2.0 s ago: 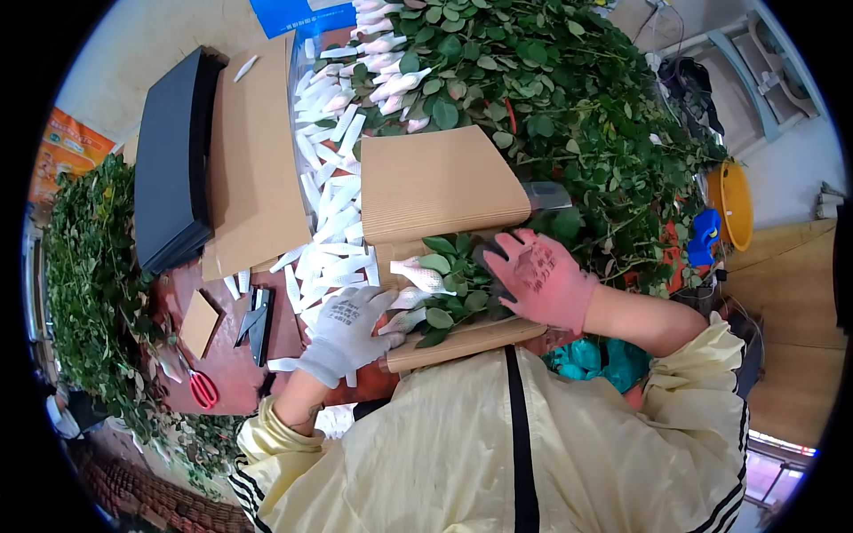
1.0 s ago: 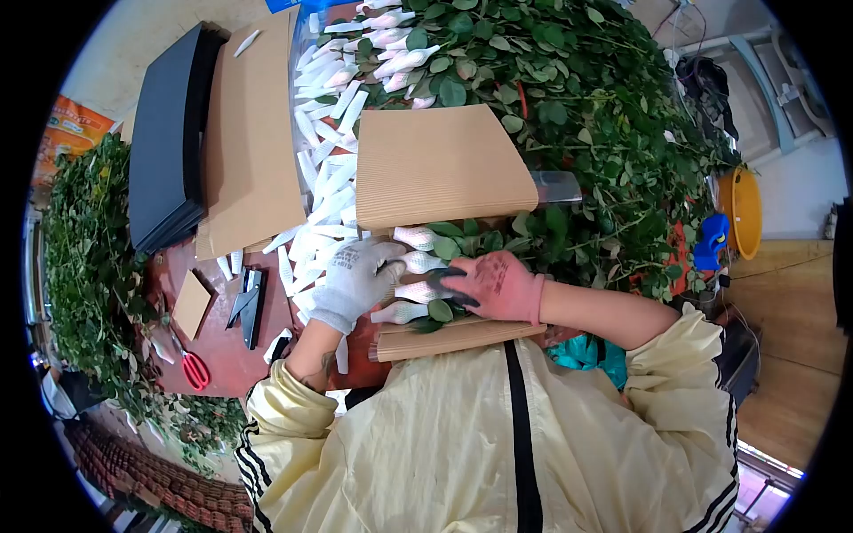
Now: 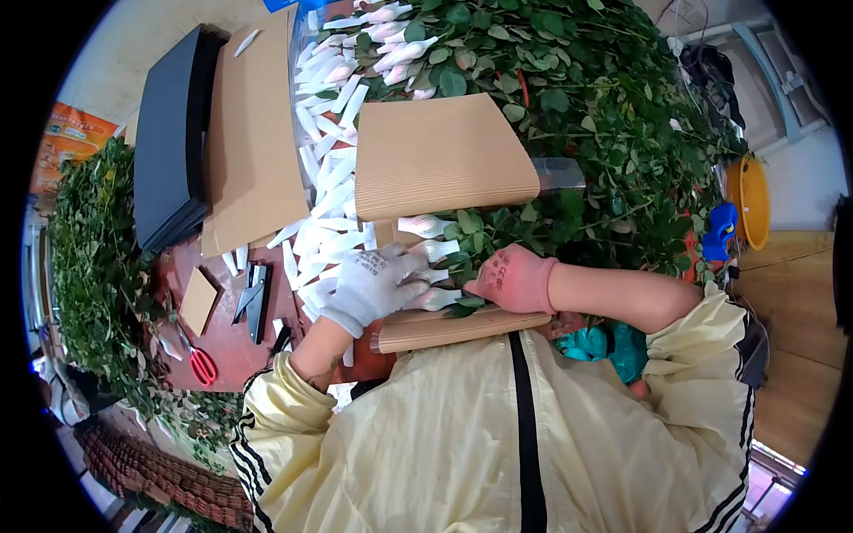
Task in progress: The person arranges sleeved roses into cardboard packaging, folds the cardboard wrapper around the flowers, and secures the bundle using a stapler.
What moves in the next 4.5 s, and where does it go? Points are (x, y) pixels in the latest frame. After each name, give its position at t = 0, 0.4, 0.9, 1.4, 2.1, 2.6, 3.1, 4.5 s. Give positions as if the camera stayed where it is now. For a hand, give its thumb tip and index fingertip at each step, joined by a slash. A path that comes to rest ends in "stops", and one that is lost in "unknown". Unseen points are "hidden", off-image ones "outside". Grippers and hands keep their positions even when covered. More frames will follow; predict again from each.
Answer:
pink rose with leafy stem: (435, 298) (426, 301) (417, 302) stops
pink rose with leafy stem: (433, 249) (433, 249) (433, 249) (433, 249) (433, 249) (433, 249) (423, 256) (417, 260)
white mesh bud sleeve: (433, 298) (420, 302) (414, 302) (346, 312) hidden hidden hidden hidden
white mesh bud sleeve: (432, 276) (419, 274) (414, 271) (414, 271) (415, 282) (389, 282) hidden hidden
left hand: (421, 288)/(422, 268) (408, 291)/(405, 272) (393, 312)/(387, 304) (346, 297)/(349, 280) (401, 295)/(398, 288) (342, 293)/(343, 284) (420, 309)/(427, 292) (419, 316)/(430, 295)
right hand: (492, 289)/(487, 287) (460, 306)/(449, 281) (460, 293)/(447, 280) (460, 292)/(445, 281) (458, 280)/(446, 272) (455, 276)/(447, 269) (462, 257)/(459, 249) (458, 261)/(445, 249)

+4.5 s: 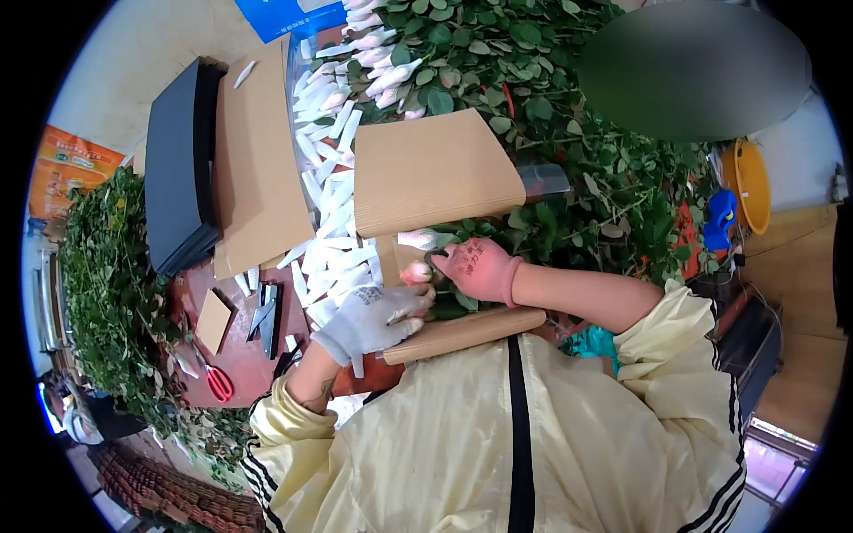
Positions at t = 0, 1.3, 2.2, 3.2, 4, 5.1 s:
white mesh bud sleeve: (420, 240) (414, 255) (417, 253) (364, 292) hidden hidden
left hand: (419, 322)/(430, 303) (404, 293)/(407, 274) (393, 261)/(391, 259) (354, 293)/(361, 275) (398, 278)/(395, 279) (397, 301)/(404, 297)
right hand: (456, 270)/(443, 259) (446, 259)/(437, 247) (450, 256)/(443, 243) (447, 255)/(437, 241) (458, 290)/(448, 278) (454, 280)/(443, 258)

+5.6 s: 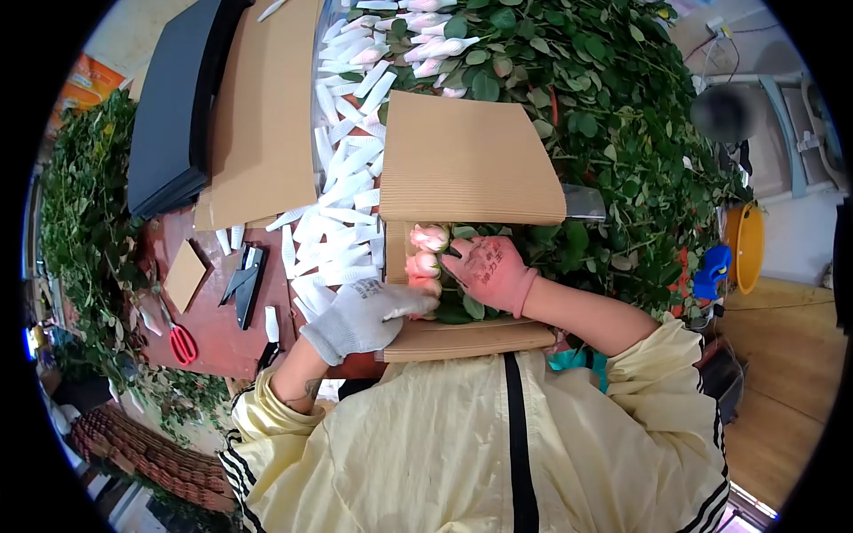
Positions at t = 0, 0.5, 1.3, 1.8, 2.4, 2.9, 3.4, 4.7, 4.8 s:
large pink rose with leafy stem: hidden hidden hidden hidden outside hidden hidden (530, 309) (514, 323)
white mesh bud sleeve: hidden hidden hidden hidden outside hidden hidden (512, 369) (488, 383)
left hand: (395, 318)/(432, 305) (405, 302)/(431, 286) (408, 312)/(436, 291) (418, 281)/(439, 257) (441, 259)/(451, 242) (434, 283)/(446, 268) (422, 294)/(438, 267) (465, 377)/(481, 330) (467, 400)/(487, 364)
right hand: (458, 276)/(457, 266) (464, 264)/(465, 251) (458, 261)/(456, 255) (487, 55)/(479, 35) outside unknown

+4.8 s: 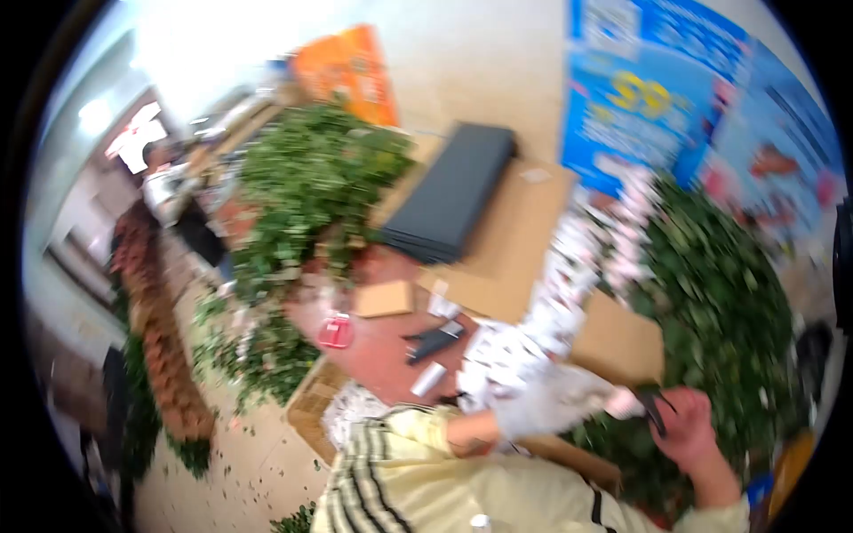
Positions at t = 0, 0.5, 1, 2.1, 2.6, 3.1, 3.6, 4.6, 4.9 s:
large pink rose with leafy stem: (622, 402) (655, 402) (670, 426) (573, 374) (573, 375) (578, 372) (582, 373) hidden hidden
corrugated cardboard sheet: (619, 343) (619, 343) (619, 343) (619, 343) (619, 343) (619, 343) (617, 345) (566, 411) (572, 409)
left hand: (603, 403)/(615, 395) (574, 383)/(578, 331) (664, 430)/(690, 398) (561, 421)/(570, 398) (561, 421)/(569, 398) (551, 387)/(576, 386) (550, 392)/(575, 386) (455, 338)/(451, 308) (400, 316)/(392, 275)
right hand: (654, 425)/(653, 406) (671, 415)/(684, 392) (658, 433)/(679, 406) (592, 399)/(589, 383) (589, 390)/(588, 380) (653, 355)/(660, 340) (660, 341)/(670, 330) (552, 432)/(555, 406) (553, 431)/(554, 402)

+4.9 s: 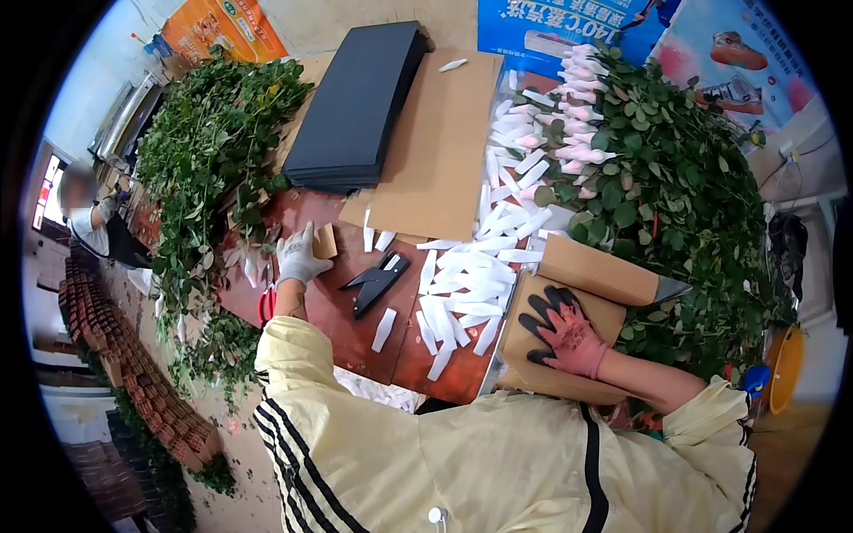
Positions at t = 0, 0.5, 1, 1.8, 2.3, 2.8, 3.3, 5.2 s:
corrugated cardboard sheet: (560, 336) (578, 330) stops
small cardboard piece: (321, 241) (536, 312) (587, 336) (594, 333) (603, 335) stops
corrugated cardboard wrapper with plastic film: (562, 386) (562, 386) (561, 409) (566, 388) (571, 379) hidden hidden (548, 387)
bunch of sleeved roses: hidden hidden hidden hidden (662, 87) (621, 87) (670, 95) hidden
left hand: (331, 266)/(309, 221) (515, 313)/(537, 287) (557, 407)/(546, 377) (546, 389)/(542, 374) (545, 380)/(539, 373) (547, 370)/(544, 371) (545, 380)/(543, 373) (572, 101)/(587, 117)
right hand: (542, 361)/(535, 327) (547, 358)/(553, 308) (602, 338)/(595, 338) (569, 328)/(578, 328) (597, 327)/(603, 308) (625, 97)/(625, 76) (681, 103)/(683, 92) unknown

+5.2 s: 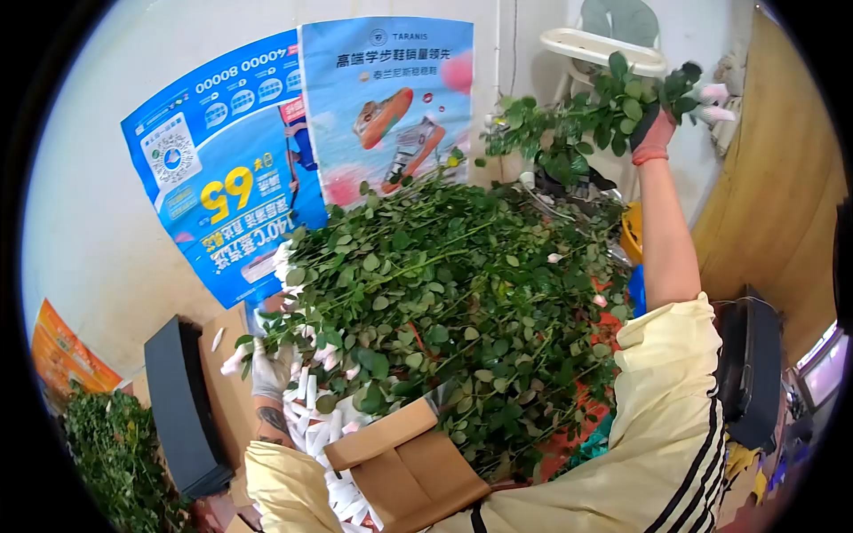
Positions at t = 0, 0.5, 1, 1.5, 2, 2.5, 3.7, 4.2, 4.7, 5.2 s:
sleeved rose with leafy stem: hidden (391, 518) (382, 496) (385, 499) (388, 505) (395, 511) (391, 511) (396, 509) (389, 506) hidden
sleeved rose with leafy stem: hidden (372, 500) (378, 491) (382, 483) (379, 466) (384, 472) stops
sleeved rose with leafy stem: hidden hidden (374, 478) (380, 484) (387, 489) (397, 491) (392, 494) stops
bunch of sleeved roses: (653, 104) (380, 503) (379, 489) hidden hidden hidden hidden hidden hidden hidden
white mesh bud sleeve: hidden (378, 522) (369, 500) (374, 500) (378, 509) (378, 509) (378, 509) (389, 510) hidden hidden
left hand: (270, 334)/(287, 335) (258, 418)/(264, 414) (377, 507)/(370, 485) (375, 494)/(365, 478) (375, 497)/(373, 486) (379, 501)/(379, 492) (374, 501)/(366, 501) (387, 516)/(385, 517) outside/(380, 512) (411, 532)/(403, 515)
right hand: (661, 88)/(654, 74) (436, 476)/(434, 470) (428, 478)/(407, 449) (419, 484)/(400, 469) (415, 460)/(397, 450) (425, 505)/(417, 493) (423, 508)/(417, 494) (423, 498)/(423, 492) (424, 496)/(422, 492) (413, 495)/(393, 479)

